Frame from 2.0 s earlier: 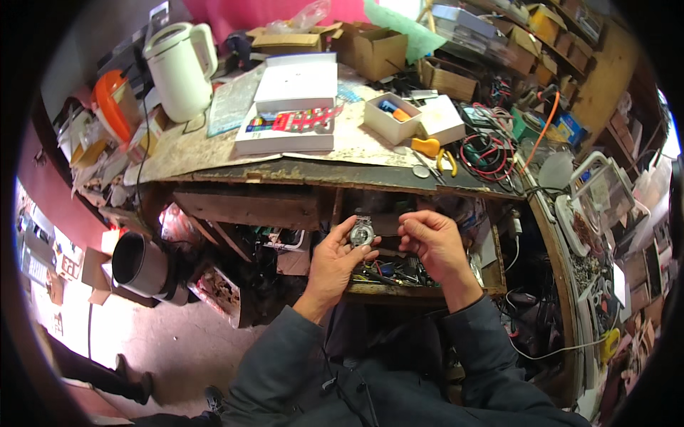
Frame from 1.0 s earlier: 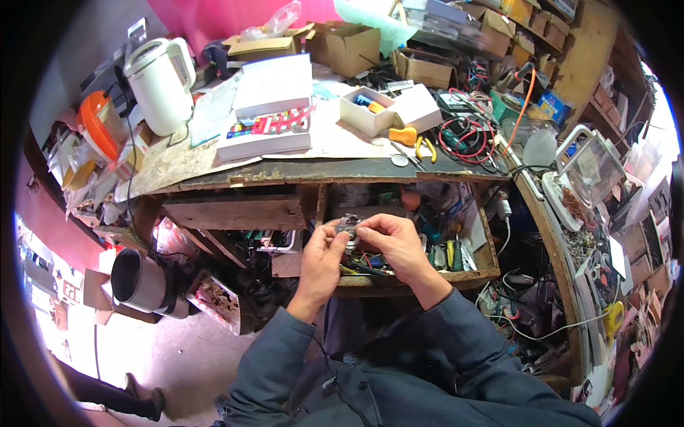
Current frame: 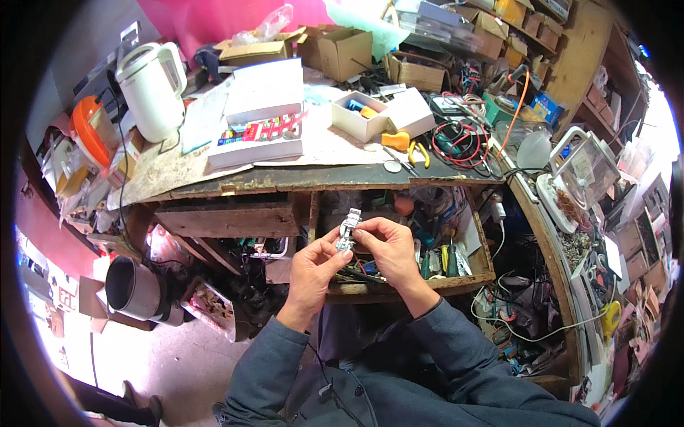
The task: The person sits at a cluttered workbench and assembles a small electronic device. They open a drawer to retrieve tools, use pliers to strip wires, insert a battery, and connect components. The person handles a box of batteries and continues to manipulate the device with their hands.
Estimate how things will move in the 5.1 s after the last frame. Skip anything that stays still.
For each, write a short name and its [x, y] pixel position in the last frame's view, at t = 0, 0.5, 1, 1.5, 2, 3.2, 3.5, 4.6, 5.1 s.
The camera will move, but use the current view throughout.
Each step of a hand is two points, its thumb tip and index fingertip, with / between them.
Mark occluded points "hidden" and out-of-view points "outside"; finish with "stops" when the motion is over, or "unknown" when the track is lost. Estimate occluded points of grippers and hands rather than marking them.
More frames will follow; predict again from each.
silver metal wristwatch: [347, 232] [358, 239] [361, 242] [364, 246] [365, 250] [343, 258] [344, 266] [347, 275] [340, 272]
left hand: [348, 255]/[341, 259] [373, 277]/[362, 277] [386, 281]/[375, 282] [387, 285]/[376, 286] [386, 292]/[377, 291] [330, 264]/[331, 246] [325, 253]/[349, 265] [328, 273]/[333, 281] [339, 289]/[343, 277]
right hand: [357, 232]/[354, 230] [362, 236]/[359, 230] [366, 238]/[366, 237] [363, 241]/[370, 244] [365, 244]/[368, 237] [354, 257]/[349, 236] [353, 261]/[346, 237] [358, 277]/[335, 261] [357, 264]/[347, 246]

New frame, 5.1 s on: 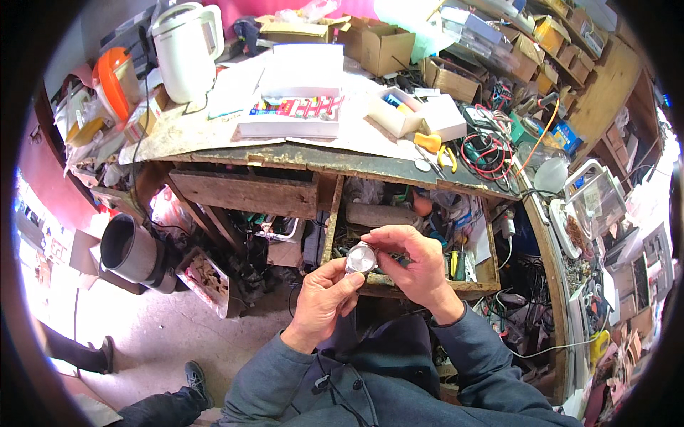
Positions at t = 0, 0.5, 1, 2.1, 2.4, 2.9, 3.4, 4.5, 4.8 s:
silver metal wristwatch: [361, 258] [360, 261] [363, 262] [370, 245] [368, 249] [354, 228] stops
orange rubber bulb air blower: [422, 205] [422, 205] [422, 205] [422, 205] [422, 205] [436, 208] [452, 212] [418, 222] [470, 157]
left hand: [358, 275]/[362, 265] [359, 279]/[361, 265] [360, 277]/[362, 265] [360, 242]/[362, 242] [358, 247]/[372, 246] [353, 232]/[363, 225] stops
right hand: [379, 253]/[374, 234] [374, 257]/[372, 236] [376, 256]/[369, 238] [380, 249]/[377, 249] [392, 232]/[387, 233] [425, 216]/[419, 203] [469, 201]/[441, 207] [429, 214]/[409, 217] [475, 151]/[452, 158]

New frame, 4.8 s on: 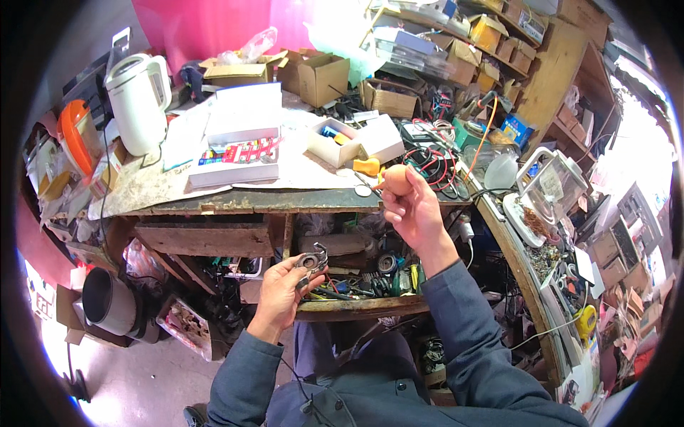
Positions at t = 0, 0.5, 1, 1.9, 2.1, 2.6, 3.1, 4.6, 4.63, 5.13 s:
silver metal wristwatch: [311, 262] [310, 263] [312, 262] [311, 261] [311, 261] [318, 265] [310, 276] [312, 279] stops
orange rubber bulb air blower: [397, 179] [390, 201] [359, 278] [359, 278] [359, 278] [359, 278] hidden hidden hidden hidden
round metal watch case back: [362, 190] [362, 190] [362, 190] [358, 186] [357, 185] [325, 257] hidden hidden hidden hidden
left hand: [306, 267]/[315, 257] [306, 268]/[314, 258] [306, 268]/[315, 257] [307, 264]/[316, 254] [307, 265]/[315, 255] [313, 269]/[321, 259] [313, 275]/[322, 264] [312, 286]/[318, 269] stops
right hand: [410, 168]/[388, 180] [388, 202]/[383, 211] [380, 211]/[390, 211] [363, 177]/[367, 175] [365, 182]/[360, 178] [335, 258]/[331, 253] [326, 269]/[315, 266] [326, 279]/[327, 266] [326, 279]/[328, 267] [325, 284]/[326, 275]

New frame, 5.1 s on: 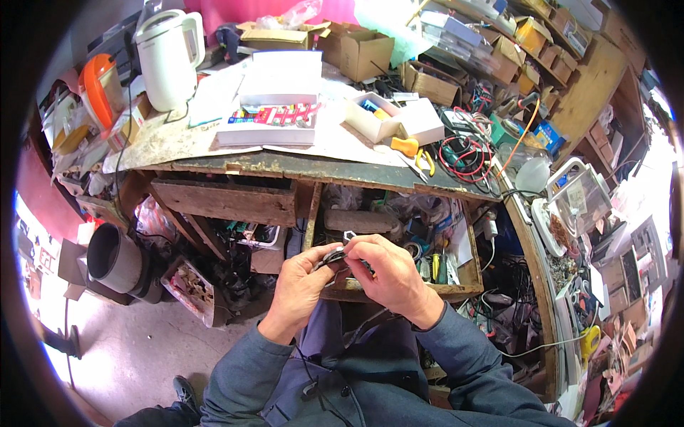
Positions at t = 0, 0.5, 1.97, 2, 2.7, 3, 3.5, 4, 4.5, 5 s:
silver metal wristwatch: [335, 257] [333, 261] [343, 268] stops
left hand: [335, 266]/[343, 247] [336, 268]/[345, 248] [345, 276]/[354, 257] [345, 276]/[353, 257] [347, 277]/[353, 260] [345, 278]/[353, 263] [343, 280]/[352, 266] [343, 278]/[351, 266] [344, 278]/[352, 263] [338, 279]/[344, 263]
right hand: [350, 261]/[354, 251] [355, 266]/[350, 247] [359, 265]/[361, 259] [360, 264]/[363, 259] [358, 271]/[364, 262] [359, 270]/[364, 261] [354, 268]/[359, 261] [355, 269]/[359, 262] [356, 268]/[359, 258] [356, 274]/[356, 265]

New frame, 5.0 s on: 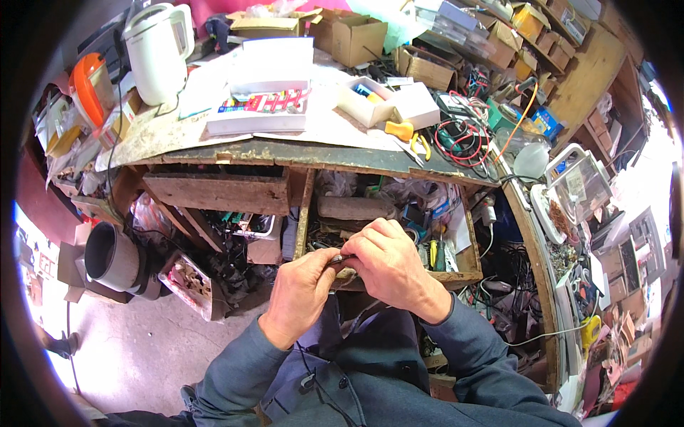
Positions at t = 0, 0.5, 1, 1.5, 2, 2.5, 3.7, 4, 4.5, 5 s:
silver metal wristwatch: [338, 259] [335, 258] [316, 265] [326, 271] [337, 240] [334, 243] [334, 235] [331, 242] stops
left hand: [333, 268]/[338, 252] [335, 268]/[338, 249] [319, 260]/[330, 241] [323, 264]/[323, 246] [335, 236]/[337, 225] [330, 239]/[331, 226] [333, 234]/[333, 219] [338, 242]/[336, 235] [347, 254]/[344, 241] [343, 247]/[342, 237]
right hand: [351, 263]/[351, 253] [347, 261]/[346, 247] [340, 258]/[336, 239] [337, 265]/[338, 255] [348, 236]/[352, 230] [342, 239]/[350, 235] [346, 237]/[350, 231] [348, 247]/[352, 241] [352, 256]/[361, 249] [347, 251]/[357, 248]

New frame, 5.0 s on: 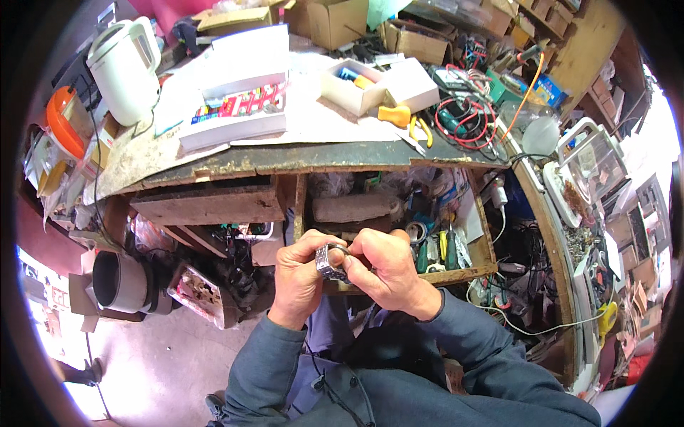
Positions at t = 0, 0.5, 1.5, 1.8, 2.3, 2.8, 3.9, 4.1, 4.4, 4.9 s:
silver metal wristwatch: [330, 260] [341, 243] [331, 274] [339, 290] [347, 412] [408, 314] [382, 293] [379, 294] [379, 301] [368, 417]
left hand: [342, 259]/[341, 247] [336, 240]/[335, 229] [324, 267]/[316, 255] [335, 287]/[324, 268] [424, 421]/[414, 358] [435, 312]/[423, 255] [361, 297]/[355, 287] [358, 302]/[353, 290] [358, 319]/[338, 279] [432, 413]/[408, 370]
right hand: [347, 264]/[358, 259] [354, 246]/[361, 247] [340, 274]/[328, 258] [350, 293]/[338, 277] [353, 397]/[332, 379] [419, 310]/[391, 284] [367, 296]/[359, 274] [363, 298]/[356, 280] [361, 304]/[354, 290] [349, 403]/[338, 391]

